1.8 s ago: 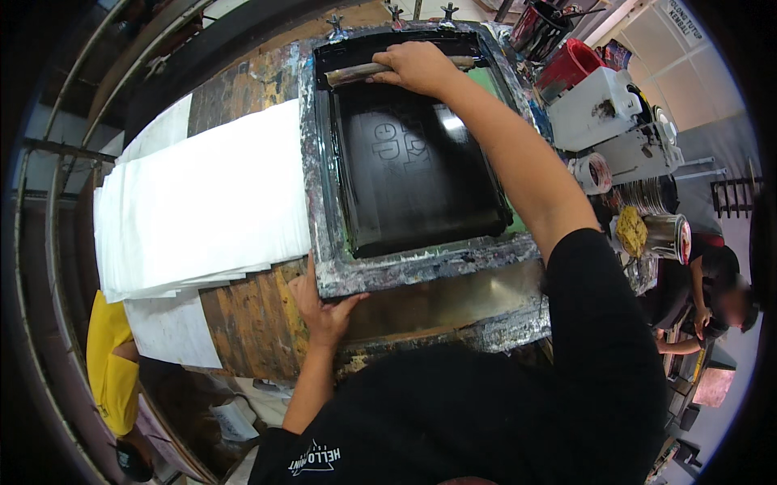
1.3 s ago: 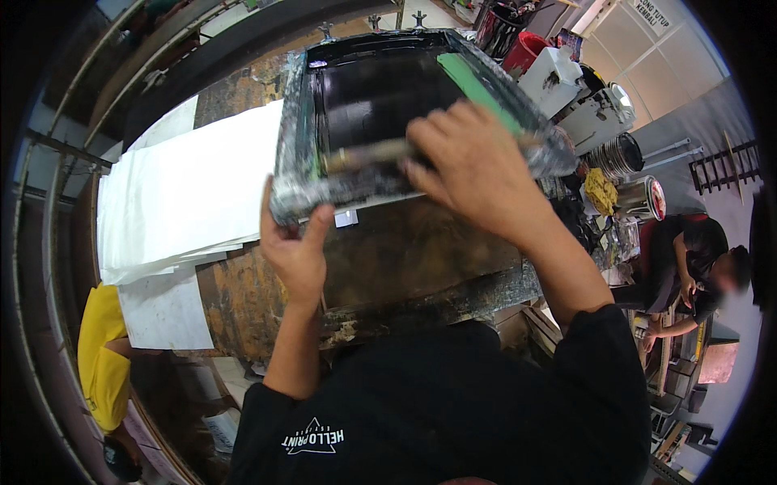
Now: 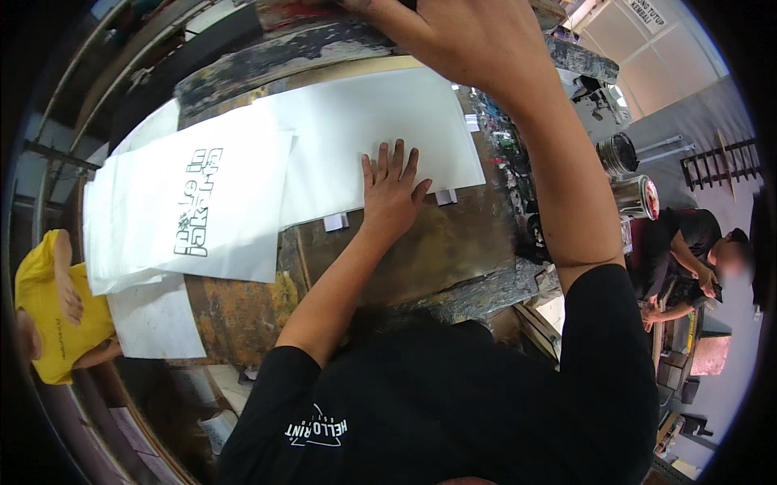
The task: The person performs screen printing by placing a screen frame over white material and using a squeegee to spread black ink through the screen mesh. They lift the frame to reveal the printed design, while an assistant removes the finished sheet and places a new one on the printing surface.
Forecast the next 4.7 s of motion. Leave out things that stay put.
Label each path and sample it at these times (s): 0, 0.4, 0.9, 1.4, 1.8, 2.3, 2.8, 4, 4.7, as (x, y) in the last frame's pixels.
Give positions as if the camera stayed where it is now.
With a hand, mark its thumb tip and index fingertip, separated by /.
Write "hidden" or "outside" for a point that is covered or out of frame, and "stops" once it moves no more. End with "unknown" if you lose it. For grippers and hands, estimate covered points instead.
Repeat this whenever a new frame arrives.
ink-stained screen printing frame: (364, 42) (385, 27) (359, 33) (396, 129) (387, 140) (389, 139) (409, 117) (393, 64) (368, 39)
wooden squeegee: (376, 10) (394, 84) (407, 152) (415, 196) (389, 123) (379, 77) (426, 153) (419, 22) (300, 7)
white printing sheet: (379, 139) (394, 135) (384, 139) hidden hidden hidden hidden (101, 255) (101, 255)
white printing sheet: hidden hidden hidden hidden hidden hidden hidden (397, 148) (396, 130)
left hand: (423, 184)/(417, 154) (424, 174)/(417, 150) (435, 188)/(427, 157) (349, 249)/(301, 207) (354, 265)/(301, 221) (350, 265)/(295, 221) (322, 212)/(262, 178) (333, 200)/(326, 171) (428, 186)/(423, 158)
right hand: outside outside outside (400, 214)/(393, 185) (371, 141)/(367, 121) (355, 89)/(366, 76) (400, 171)/(419, 141) (361, 9)/(418, 10) outside

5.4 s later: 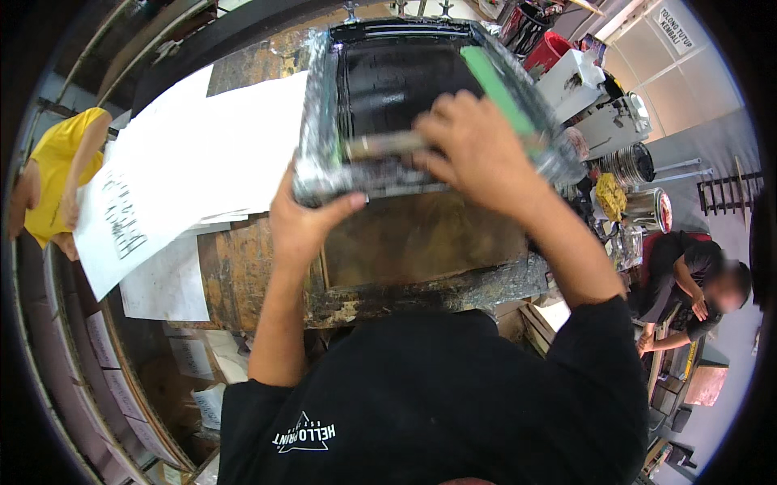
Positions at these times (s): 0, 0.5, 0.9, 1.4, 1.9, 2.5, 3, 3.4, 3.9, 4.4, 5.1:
ink-stained screen printing frame: (419, 99) (408, 122) (409, 119) (427, 87) (391, 6) (410, 22) (412, 8) (414, 2) (423, 69) (408, 117) (406, 121)
wooden squeegee: (437, 142) (410, 106) (400, 55) (449, 124) outside outside outside outside (430, 42) (418, 173) (406, 92)
white printing sheet: hidden hidden hidden hidden (390, 98) (245, 139) (83, 199) (83, 199) (83, 199) (83, 199) hidden
white printing sheet: hidden hidden hidden hidden hidden (432, 120) (407, 121) (409, 121) (402, 142) hidden hidden
left hand: (358, 197)/(307, 148) (365, 246)/(318, 198) (366, 245)/(313, 195) (344, 181)/(285, 142) (388, 198)/(330, 158) (250, 176)/(233, 160) (452, 167)/(446, 142) (455, 170)/(452, 143) (357, 148)/(309, 112) (361, 243)/(318, 203) (358, 239)/(311, 196)
right hand: (411, 154)/(419, 126) (390, 124)/(391, 104) (375, 63)/(387, 54) (414, 142)/(437, 116) outside outside outside outside (393, 45)/(421, 19) (405, 193)/(394, 166) (382, 101)/(394, 88)

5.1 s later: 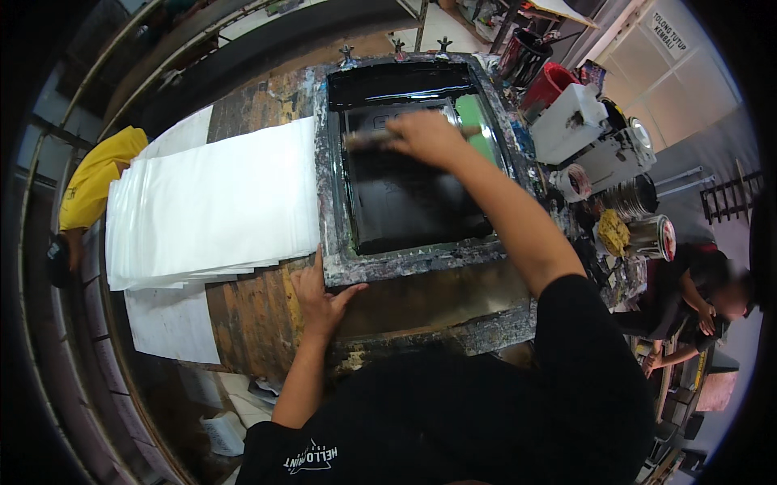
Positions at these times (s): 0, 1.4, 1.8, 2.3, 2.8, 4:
ink-stained screen printing frame: (413, 167) (389, 106) (409, 104) (395, 85) (413, 118) (413, 167)
wooden squeegee: (413, 136) (413, 54) (411, 54) (336, 42) (405, 76) (415, 135)
white printing sheet: hidden (230, 215) (214, 215) (214, 215) (214, 215) hidden
white printing sheet: hidden (403, 198) (404, 184) (409, 173) (409, 185) (409, 185)
left hand: (367, 287)/(320, 244) (200, 249)/(182, 240) (449, 217)/(442, 187) (458, 217)/(452, 189) (391, 204)/(341, 164) (372, 288)/(321, 242)
right hand: (388, 146)/(400, 131) (391, 54)/(438, 39) (376, 44)/(439, 46) (348, 11)/(430, 37) (389, 75)/(426, 59) (393, 148)/(402, 132)

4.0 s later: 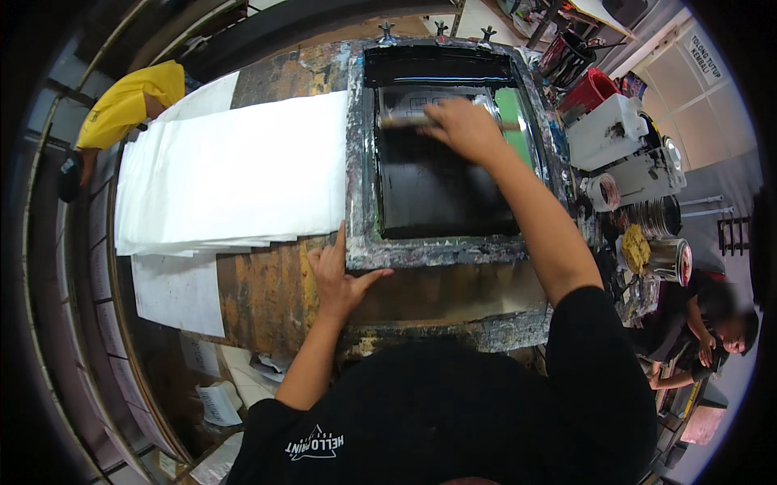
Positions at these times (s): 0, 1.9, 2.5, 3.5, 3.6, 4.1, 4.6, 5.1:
ink-stained screen printing frame: (443, 155) (451, 159) (447, 156) (475, 134) (474, 130) (432, 66) (474, 85) (485, 79)
wooden squeegee: (447, 122) (462, 228) (443, 115) (501, 101) (499, 94) (466, 13) (490, 37) (453, 25)
white printing sheet: hidden hidden hidden (445, 193) (445, 193) (417, 159) (225, 170) (225, 170)
left hand: (389, 274)/(341, 223) (388, 267)/(339, 223) (394, 281)/(345, 230) (399, 219)/(347, 169) (404, 224)/(358, 179) (342, 184)/(318, 163) (408, 210)/(414, 176) (482, 206)/(475, 176)
right hand: (423, 133)/(434, 118) (453, 243)/(443, 213) (421, 125)/(423, 110) (456, 117)/(490, 85) (453, 104)/(488, 75) outside/(496, 20) (445, 16)/(510, 49) (454, 6)/(513, 42)

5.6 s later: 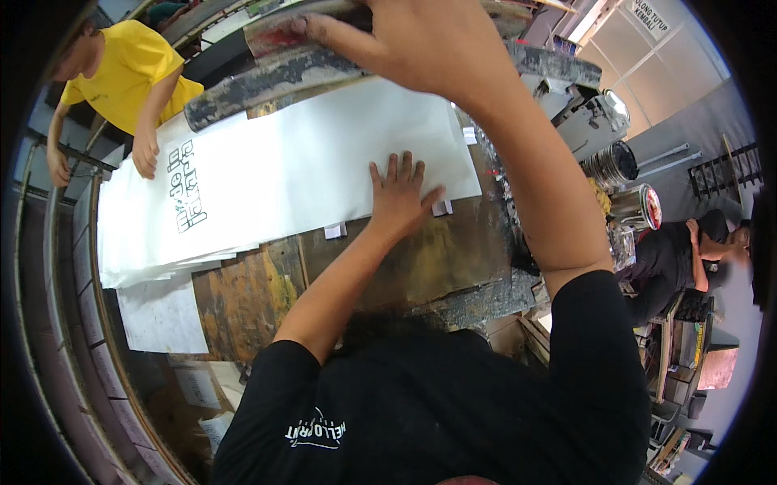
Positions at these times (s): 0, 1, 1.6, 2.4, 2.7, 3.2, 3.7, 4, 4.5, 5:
ink-stained screen printing frame: (364, 61) (382, 132) (385, 148) (378, 143) (365, 109) (344, 65) (334, 76) (325, 78) (330, 77) (331, 77)
wooden squeegee: (352, 27) (398, 152) (384, 126) (402, 194) (381, 81) (353, 22) (349, 40) (350, 38) (355, 47) (356, 50)
white printing sheet: (379, 152) (371, 214) (371, 214) (371, 214) (371, 214) (349, 154) (166, 177) (166, 177) (166, 177) hidden
bunch of blank white sheets: hidden hidden hidden hidden hidden hidden hidden (185, 211) (195, 202) (197, 194)
left hand: (439, 189)/(419, 161) (319, 218)/(275, 178) (349, 273)/(308, 231) (338, 251)/(288, 219) (335, 187)/(279, 150) (362, 174)/(316, 150) (206, 178)/(184, 167) (144, 216)/(134, 214) (129, 211)/(125, 210) (140, 207)/(126, 205)
right hand: (289, 20)/(371, 22) (374, 174)/(384, 142) (363, 141)/(367, 124) (382, 205)/(399, 183) (349, 91)/(382, 71) (323, 31)/(361, 7) (345, 46)/(386, 23) (350, 45)/(389, 18) (358, 56)/(386, 26) (359, 60)/(392, 30)

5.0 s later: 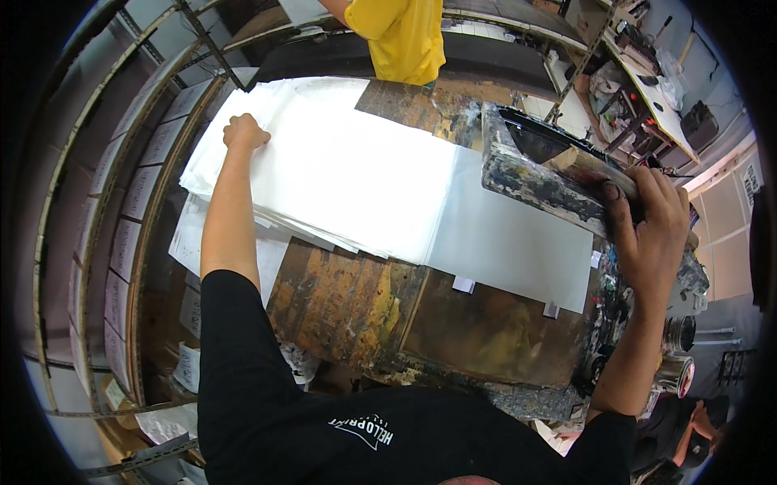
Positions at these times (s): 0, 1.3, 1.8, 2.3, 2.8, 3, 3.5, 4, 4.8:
ink-stained screen printing frame: (577, 179) (631, 203) (629, 194) (611, 194) (602, 200) (600, 196) (601, 192) (607, 196) (612, 172)
wooden squeegee: (607, 175) (641, 169) (633, 161) (603, 153) (587, 155) (581, 155) (604, 160) (624, 166) (620, 138)
bunch of blank white sheets: (328, 164) (286, 87) (490, 213) (492, 221) (488, 219) (498, 220) (503, 220) (515, 227) (503, 232)
left hand: (263, 139)/(249, 127) (257, 4)/outside (425, 182)/(414, 168) (417, 192)/(406, 172) (417, 180)/(405, 160) (428, 189)/(412, 160) (435, 189)/(419, 159) (504, 196)/(499, 156) (556, 191)/(550, 162)
right hand: (610, 188)/(634, 177) (615, 142)/(621, 168) (616, 133)/(622, 155) (609, 137)/(635, 180) (604, 151)/(626, 182) (599, 146)/(624, 181) (604, 151)/(630, 185) (607, 153)/(632, 183) (615, 125)/(635, 162)

